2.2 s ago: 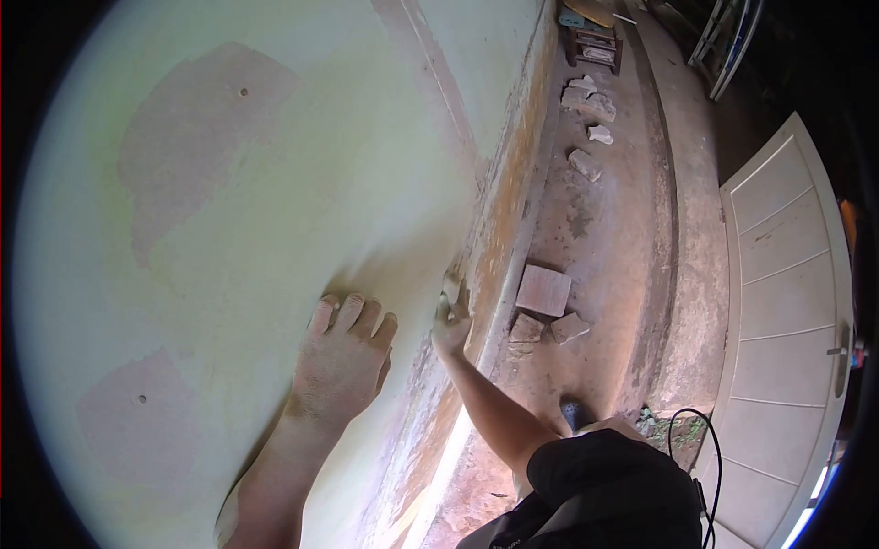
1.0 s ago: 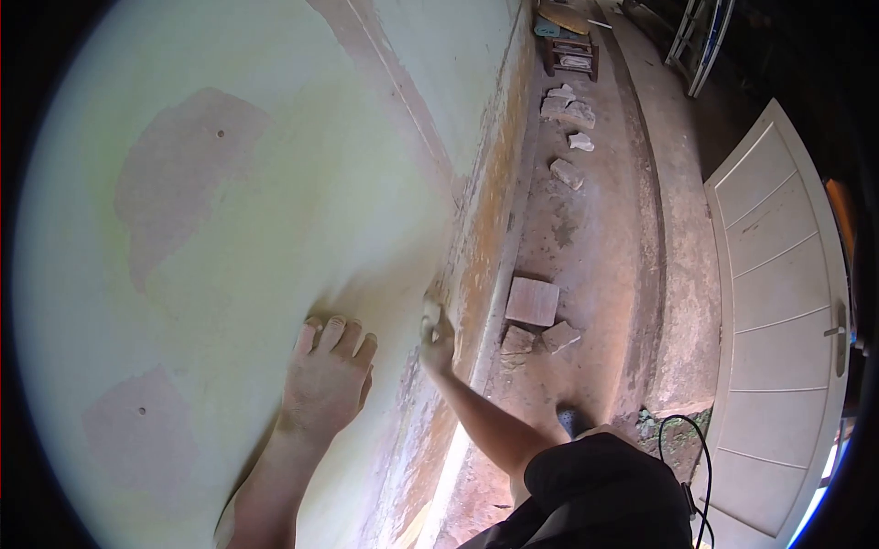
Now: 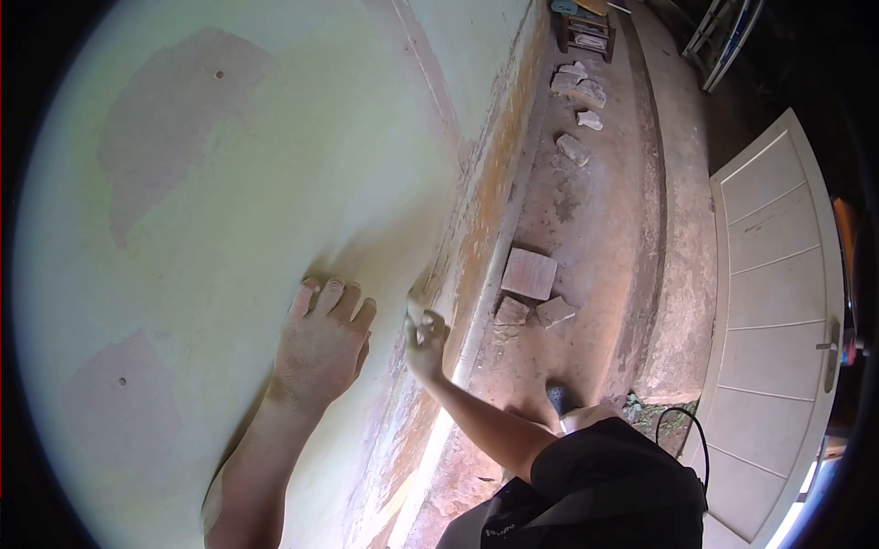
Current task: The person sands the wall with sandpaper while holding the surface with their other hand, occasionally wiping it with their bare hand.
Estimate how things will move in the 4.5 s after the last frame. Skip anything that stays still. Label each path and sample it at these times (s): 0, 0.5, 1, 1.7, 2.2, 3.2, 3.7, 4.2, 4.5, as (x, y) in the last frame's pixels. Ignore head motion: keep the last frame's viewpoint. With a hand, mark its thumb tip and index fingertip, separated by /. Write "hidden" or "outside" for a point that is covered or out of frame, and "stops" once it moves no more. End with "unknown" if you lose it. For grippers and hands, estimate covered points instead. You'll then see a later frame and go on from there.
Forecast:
folded piece of sandpaper: (416, 307) (427, 278) (418, 302) (419, 310) (419, 321) (409, 353) (409, 344) (396, 363) (367, 419)
left hand: (361, 337)/(364, 307) (362, 336)/(365, 309) (344, 382)/(346, 360) (303, 431)/(302, 412) (307, 423)/(305, 411) (313, 427)/(311, 405) (314, 427)/(312, 406) (308, 441)/(310, 423) (288, 493)/(286, 477)
right hand: (405, 321)/(406, 322) (418, 295)/(415, 296) (411, 310)/(412, 319) (408, 314)/(410, 327) (408, 328)/(404, 346) (398, 365)/(395, 374) (397, 357)/(395, 367) (382, 376)/(378, 381) (362, 427)/(360, 412)

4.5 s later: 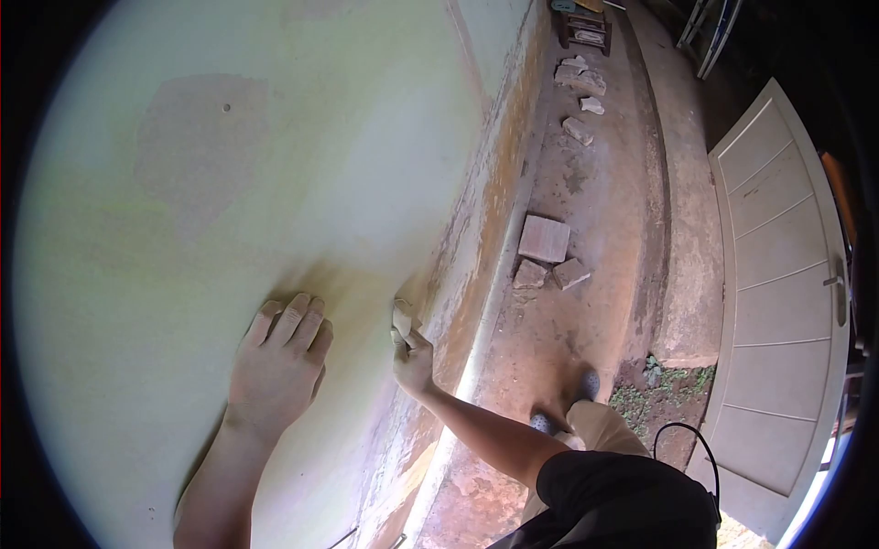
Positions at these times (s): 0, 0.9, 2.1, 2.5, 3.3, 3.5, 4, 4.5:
folded piece of sandpaper: (402, 317) (414, 290) (435, 271) (409, 289) (444, 240) (352, 266) (394, 206) (393, 90)
left hand: (317, 352)/(320, 325) (335, 328)/(340, 300) (339, 329)/(342, 300) (340, 330)/(342, 301) (321, 305)/(322, 275) (266, 267)/(263, 226) (232, 255)/(224, 229) (171, 309)/(167, 267)
right hand: (396, 327)/(396, 309) (403, 304)/(403, 320) (424, 277)/(421, 300) (399, 298)/(398, 318) (431, 243)/(425, 263) (336, 288)/(340, 294) (374, 219)/(372, 233) (355, 102)/(375, 65)

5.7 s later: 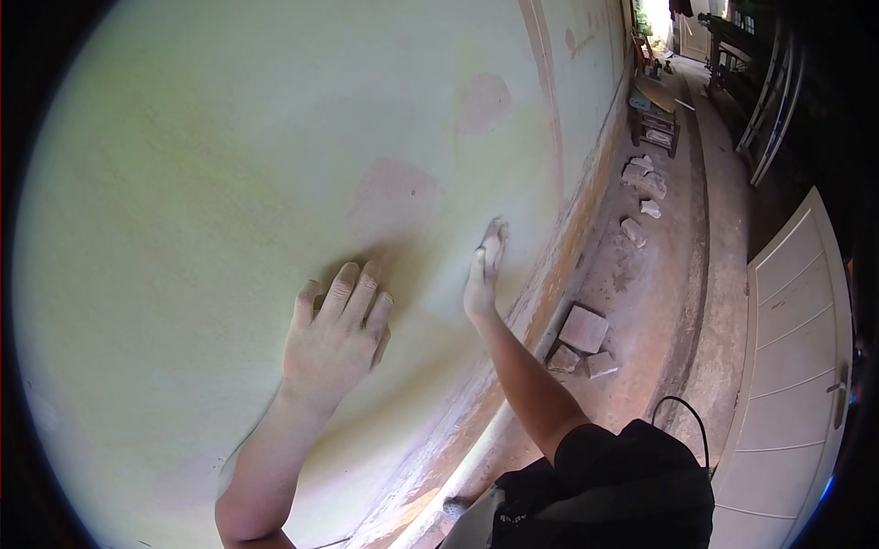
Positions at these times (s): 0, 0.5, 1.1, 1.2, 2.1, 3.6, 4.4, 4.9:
folded piece of sandpaper: (494, 244) (519, 201) (511, 233) (478, 260) (501, 257) (503, 236) (458, 284) (476, 271)
left hand: (370, 316)/(371, 300) (377, 323)/(377, 306) (380, 329)/(380, 311) (379, 327)/(379, 308) (383, 335)/(383, 320) (384, 336)/(384, 315) (391, 342)/(394, 319) (391, 346)/(394, 319)
right hand: (478, 247)/(494, 222) (504, 193)/(520, 178) (500, 223)/(514, 210) (454, 264)/(477, 237) (490, 260)/(501, 235) (487, 230)/(502, 216) (430, 287)/(456, 253) (458, 271)/(474, 245)

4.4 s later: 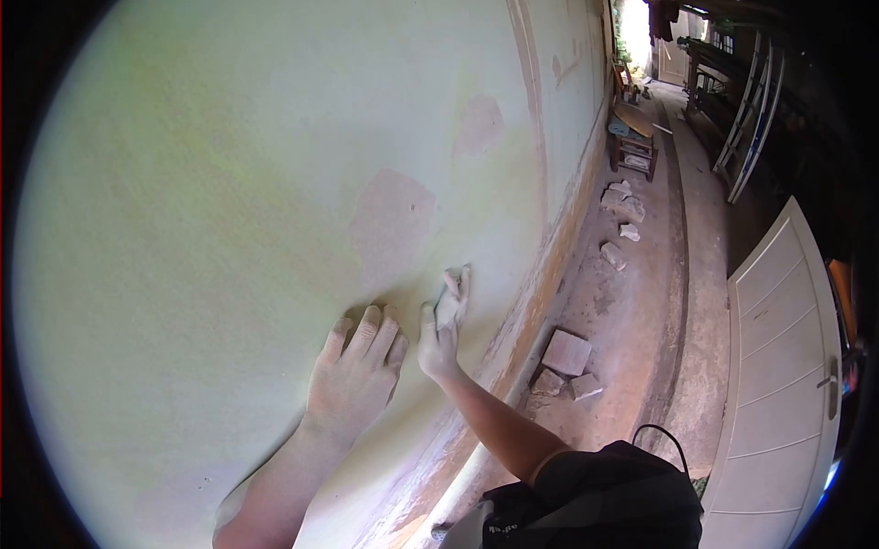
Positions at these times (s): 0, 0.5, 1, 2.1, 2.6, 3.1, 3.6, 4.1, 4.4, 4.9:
folded piece of sandpaper: (450, 302) (467, 290) (496, 278) (504, 265) (479, 248) (334, 246) (287, 203) outside outside outside
left hand: (386, 359)/(390, 335) (386, 363)/(390, 335) (390, 366)/(392, 343) (395, 375)/(396, 354) (318, 363)/(313, 343) (263, 378)/(252, 354) (261, 356)/(224, 302) (156, 281)/(122, 222) (173, 247)/(140, 193) (158, 165)/(129, 102)
right hand: (423, 305)/(448, 272) (450, 290)/(465, 265) (482, 270)/(498, 258) (492, 260)/(503, 244) (459, 239)/(478, 219) (310, 261)/(307, 187) (303, 255)/(244, 223) outside unknown

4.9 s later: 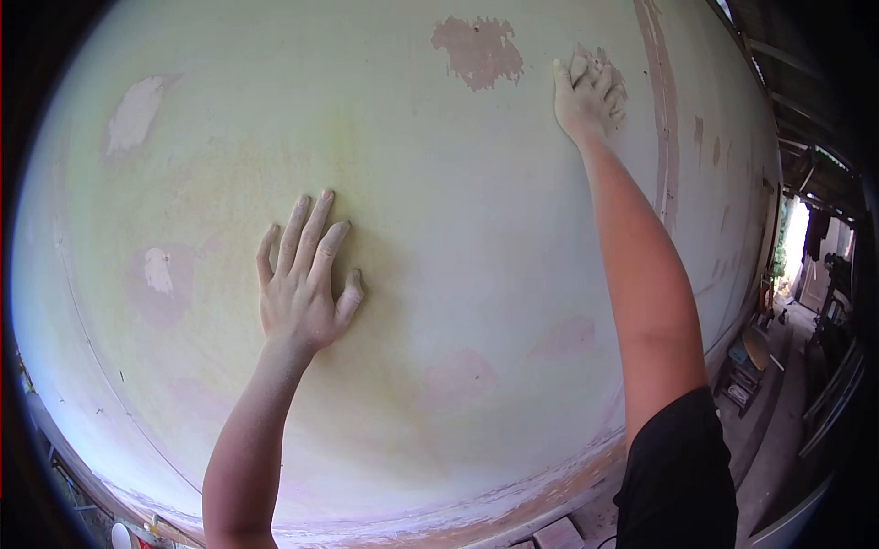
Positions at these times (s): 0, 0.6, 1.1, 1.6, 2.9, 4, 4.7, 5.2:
folded piece of sandpaper: (584, 71) (568, 81) (533, 113) (515, 84) (525, 86) (571, 81) (541, 92) (558, 76)
left hand: (340, 272)/(335, 223) (370, 247)/(362, 201) (373, 254)/(360, 214) (369, 256)/(357, 220) (373, 255)/(362, 222) (450, 175)/(442, 130) (454, 157)/(442, 116) (454, 158)/(444, 119)
right hand: (560, 68)/(579, 52) (539, 87)/(551, 56) (511, 136)/(517, 92) (483, 97)/(501, 57) (500, 96)/(519, 57) (558, 93)/(560, 58) (543, 121)/(535, 74) (546, 90)/(542, 43)

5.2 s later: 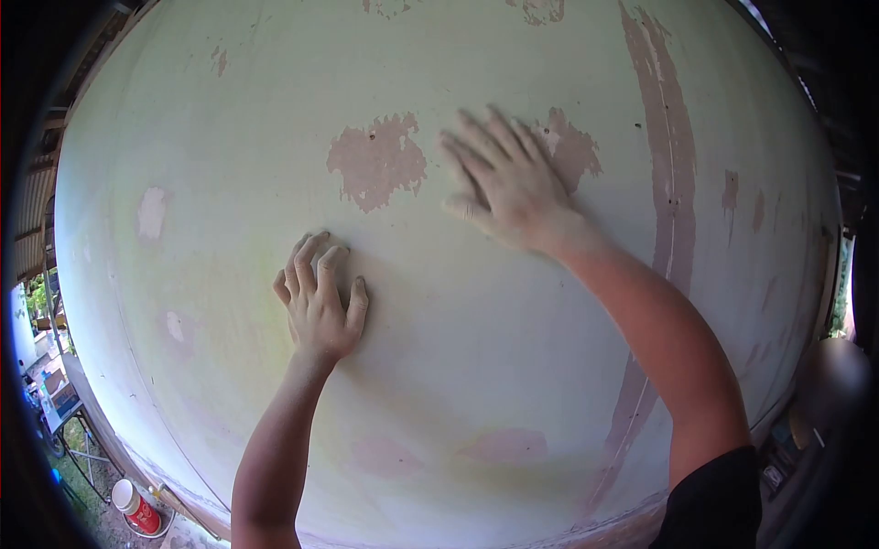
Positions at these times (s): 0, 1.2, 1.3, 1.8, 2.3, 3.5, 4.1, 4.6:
folded piece of sandpaper: (470, 172) (478, 181) (478, 150) (516, 171) (557, 135) (583, 65) (545, 64) (570, 68)
left hand: (351, 282)/(337, 247) (356, 288)/(340, 249) (361, 275)/(347, 231) (363, 237)/(342, 192) (378, 230)/(363, 187) (423, 203)/(411, 160) (415, 198)/(403, 160) (422, 204)/(412, 162)
right hand: (452, 194)/(448, 132) (450, 205)/(420, 183) (465, 188)/(431, 169) (495, 198)/(468, 175) (540, 158)/(515, 132) (584, 76)/(567, 60) (544, 82)/(541, 69) (558, 83)/(551, 78)

